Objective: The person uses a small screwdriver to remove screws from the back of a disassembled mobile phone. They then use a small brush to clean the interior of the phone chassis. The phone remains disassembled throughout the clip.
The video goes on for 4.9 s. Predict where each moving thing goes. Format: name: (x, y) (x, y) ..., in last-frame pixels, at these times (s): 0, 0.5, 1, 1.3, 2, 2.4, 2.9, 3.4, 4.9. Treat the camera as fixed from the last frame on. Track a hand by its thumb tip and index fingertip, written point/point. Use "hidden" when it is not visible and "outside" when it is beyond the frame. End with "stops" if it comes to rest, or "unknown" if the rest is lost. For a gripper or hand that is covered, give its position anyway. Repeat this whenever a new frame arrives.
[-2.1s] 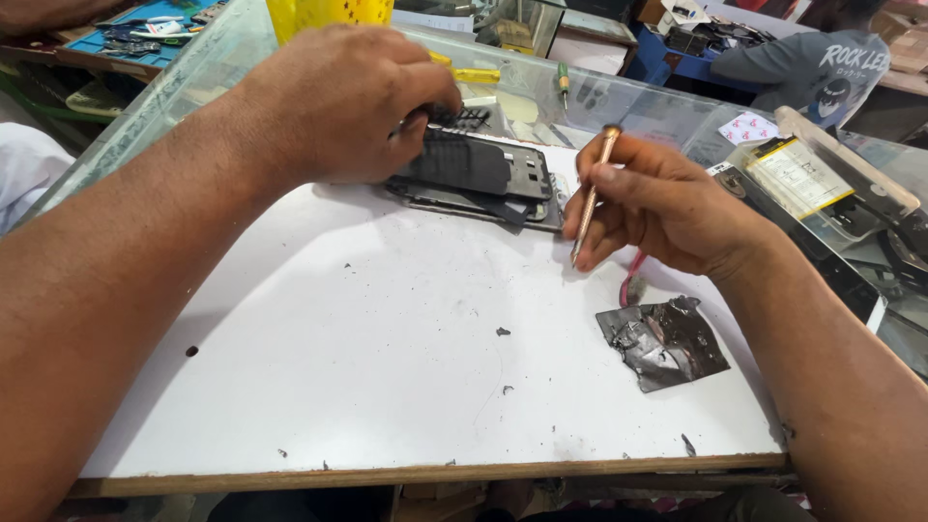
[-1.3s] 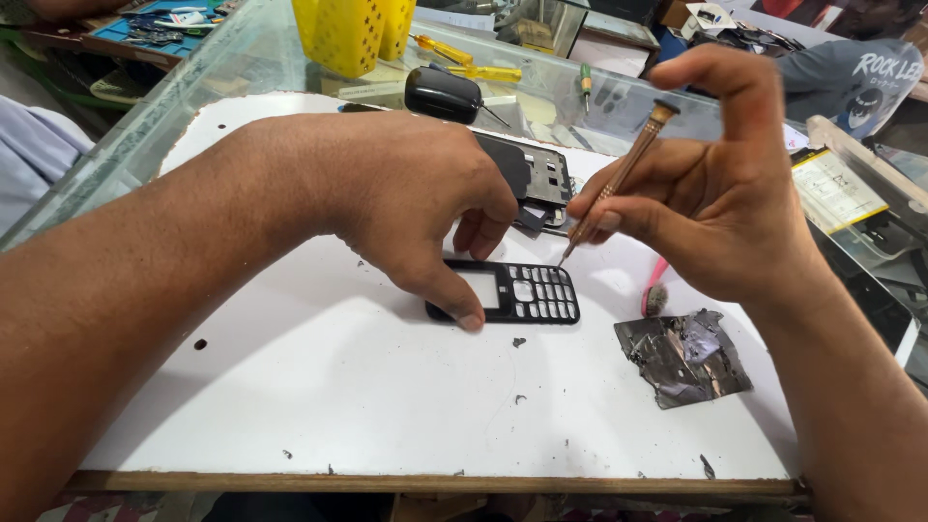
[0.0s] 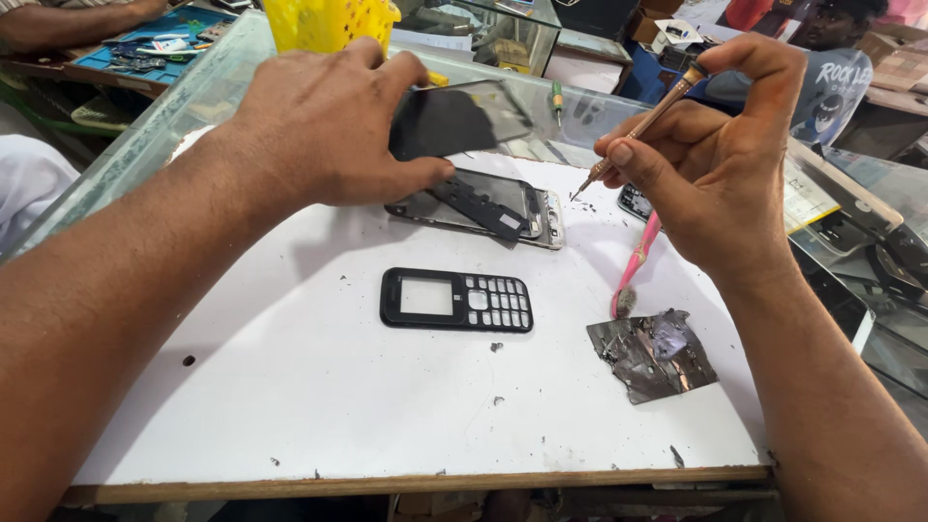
copper precision screwdriver: (638, 130) (602, 157) (637, 129) (639, 122) (645, 128) (608, 153) (579, 166) (577, 168) (598, 158)
black display panel with metal backing: (452, 120) (273, 151) stops
black phone chassis with white label: (467, 203) (490, 210) (493, 147) (483, 172) (475, 207) (487, 213) (490, 237) (486, 236) (481, 231)
white-edged smartphone frame: (493, 225) (493, 225) (493, 225) (493, 225) (493, 225) (493, 225) (503, 265) stops
left hand: (430, 177)/(396, 88) (483, 249)/(478, 195) (486, 156)/(452, 145) (487, 142)/(436, 142) (482, 175)/(469, 171) (478, 251)/(461, 184) (473, 277)/(487, 202) (469, 282)/(483, 205) (441, 270)/(467, 188)
right hand: (619, 142)/(704, 82) (587, 170)/(651, 114) (620, 139)/(705, 88) (623, 135)/(707, 87) (629, 136)/(712, 91) (587, 168)/(665, 114) (565, 183)/(620, 129) (566, 180)/(620, 132) (580, 159)/(645, 100)

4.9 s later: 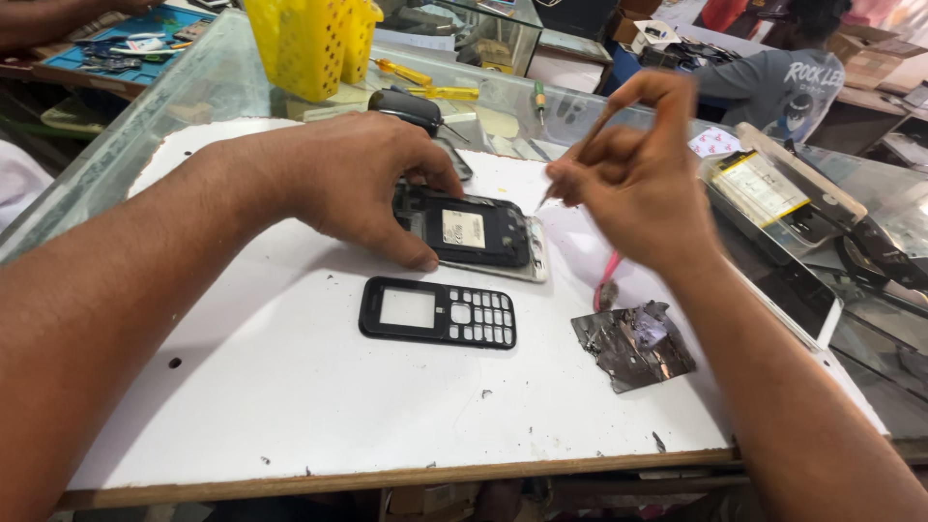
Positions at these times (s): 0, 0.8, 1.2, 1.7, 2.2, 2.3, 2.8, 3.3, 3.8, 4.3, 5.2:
copper precision screwdriver: (576, 157) (589, 176) (566, 168) (669, 124) (705, 156) (702, 157) (732, 150) (722, 157) (674, 194) (601, 250) (636, 143)
black phone chassis with white label: (464, 229) (469, 134) (449, 96) (481, 198) (480, 220) (477, 222) (474, 219) (476, 217) (484, 229) stops
left hand: (425, 269)/(449, 187) (445, 189)/(434, 82) (433, 151)/(406, 46) (453, 232)/(474, 135) (468, 252)/(475, 162) (463, 259)/(453, 180) (471, 249)/(456, 182) (469, 246)/(451, 183) (530, 196)/(518, 174) (541, 187)/(525, 171) (514, 183)/(499, 180)
right hand: (559, 157)/(619, 100) (586, 180)/(628, 121) (559, 173)/(613, 135) (689, 96)/(753, 60) (698, 128)/(717, 88) (703, 122)/(722, 88) (709, 163)/(708, 154) (696, 163)/(705, 167) (573, 169)/(559, 181) (563, 166)/(539, 174) (688, 132)/(759, 117)

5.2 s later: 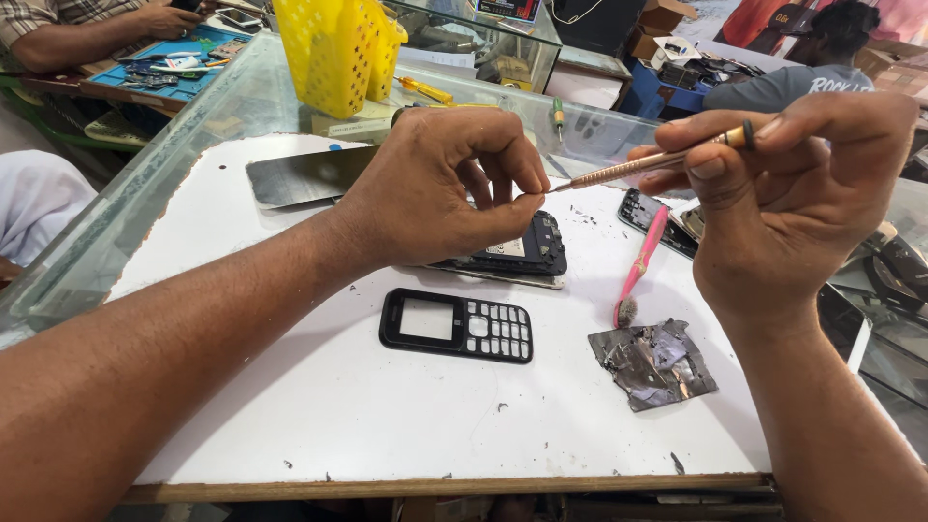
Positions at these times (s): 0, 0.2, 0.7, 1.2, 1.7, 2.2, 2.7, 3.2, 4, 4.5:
copper precision screwdriver: (652, 161) (660, 160) (669, 148) (663, 160) (657, 161) (644, 168) (631, 148) (598, 170) (593, 202) (596, 211)
left hand: (532, 199)/(517, 196) (539, 186)/(544, 166) (538, 173)/(541, 163) (534, 163)/(547, 150) (529, 162)/(549, 152) (531, 164)/(548, 158) (509, 290)/(480, 204) (499, 302)/(474, 215) stops
right hand: (704, 151)/(776, 138) (722, 149)/(789, 140) (701, 148)/(805, 146) (687, 164)/(783, 147) (683, 167)/(783, 146) (638, 184)/(751, 154) (632, 154)/(713, 117) (600, 174)/(653, 138) (595, 207)/(646, 156) (599, 207)/(648, 160)

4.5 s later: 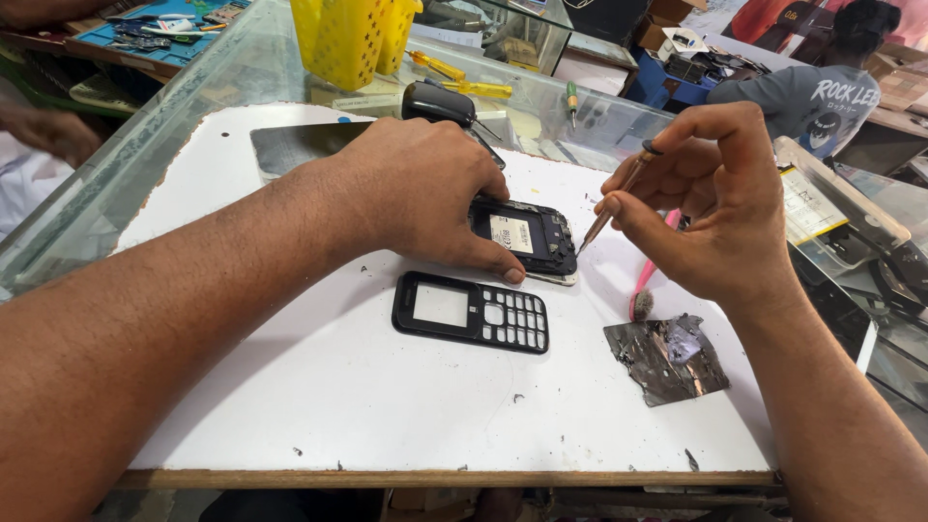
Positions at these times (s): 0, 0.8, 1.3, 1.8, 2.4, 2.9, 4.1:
copper precision screwdriver: (615, 200) (612, 207) (614, 207) (612, 214) (615, 207) (614, 206) (635, 163)
left hand: (508, 292)/(482, 203) (480, 291)/(451, 189) (478, 294)/(450, 192) (478, 293)/(450, 192) (479, 287)/(451, 195) (486, 286)/(462, 190) (461, 265)/(453, 177)
right hand: (618, 196)/(674, 148) (615, 207)/(670, 158) (614, 204)/(670, 158) (605, 231)/(668, 158) (603, 210)/(665, 153) (614, 208)/(656, 151) (629, 173)/(708, 99)

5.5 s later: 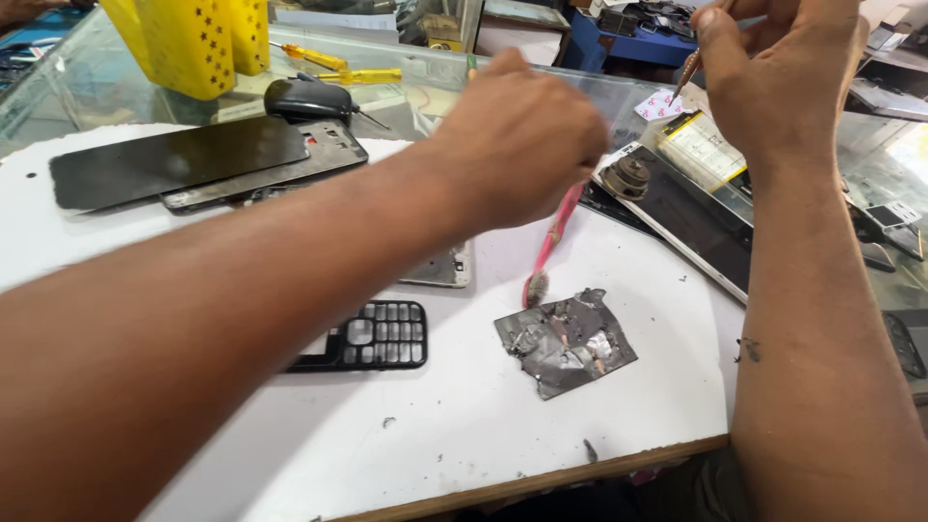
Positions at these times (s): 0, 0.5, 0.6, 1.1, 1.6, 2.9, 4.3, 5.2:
copper precision screwdriver: (692, 61) (711, 50) (712, 52) (664, 62) (515, 112) (532, 104) (525, 111) (513, 116)
left hand: (564, 163)/(558, 181) (614, 151)/(632, 153) (617, 155)/(629, 155) (566, 125)/(542, 130) (417, 162)/(425, 182) (427, 174)/(445, 190) (415, 159)/(442, 182) (412, 158)/(439, 183)
right hand: (721, 24)/(733, 13) (744, 8)/(751, 1) (743, 10)/(748, 6) (677, 12)/(700, 0) (517, 113)/(545, 80) (522, 105)/(531, 105) (508, 115)/(516, 109) (506, 115)/(515, 104)

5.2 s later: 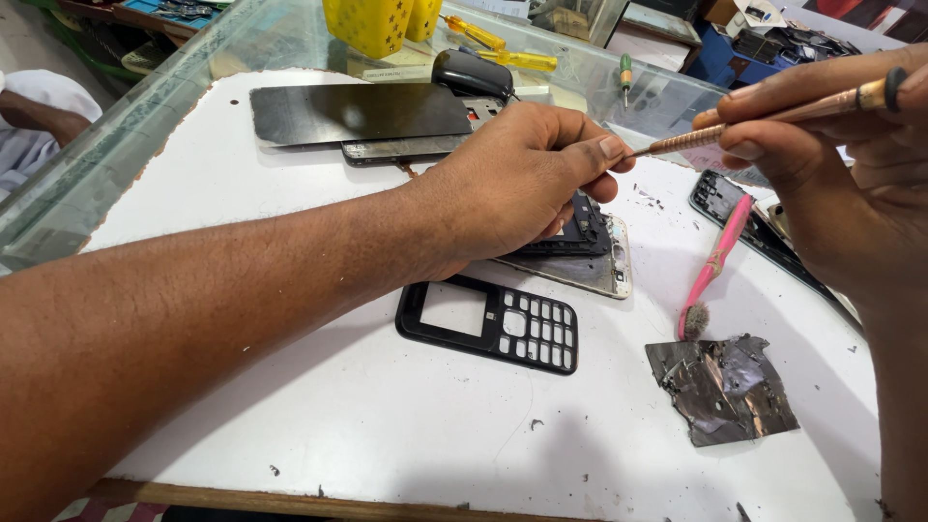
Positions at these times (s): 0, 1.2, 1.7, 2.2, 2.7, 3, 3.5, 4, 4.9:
copper precision screwdriver: (761, 122) (706, 148) (707, 154) (708, 199) (675, 227) (669, 230) (669, 230) (655, 228) (663, 227)
black phone chassis with white label: (566, 231) (539, 216) (519, 238) (545, 246) (519, 251) stops
left hand: (613, 146)/(620, 177) (498, 269)/(479, 189) (469, 272)/(487, 179) (492, 284)/(513, 185) (478, 299)/(470, 205) (479, 302)/(471, 206) (481, 301)/(474, 198) (475, 296)/(471, 199) (478, 294)/(474, 197)
right hand: (753, 120)/(769, 109) (711, 128)/(802, 63) (720, 129)/(802, 73) (720, 179)/(796, 103) (683, 214)/(750, 156) (679, 222)/(740, 165) (680, 220)/(737, 164) (670, 254)/(726, 181) (684, 219)/(741, 172)

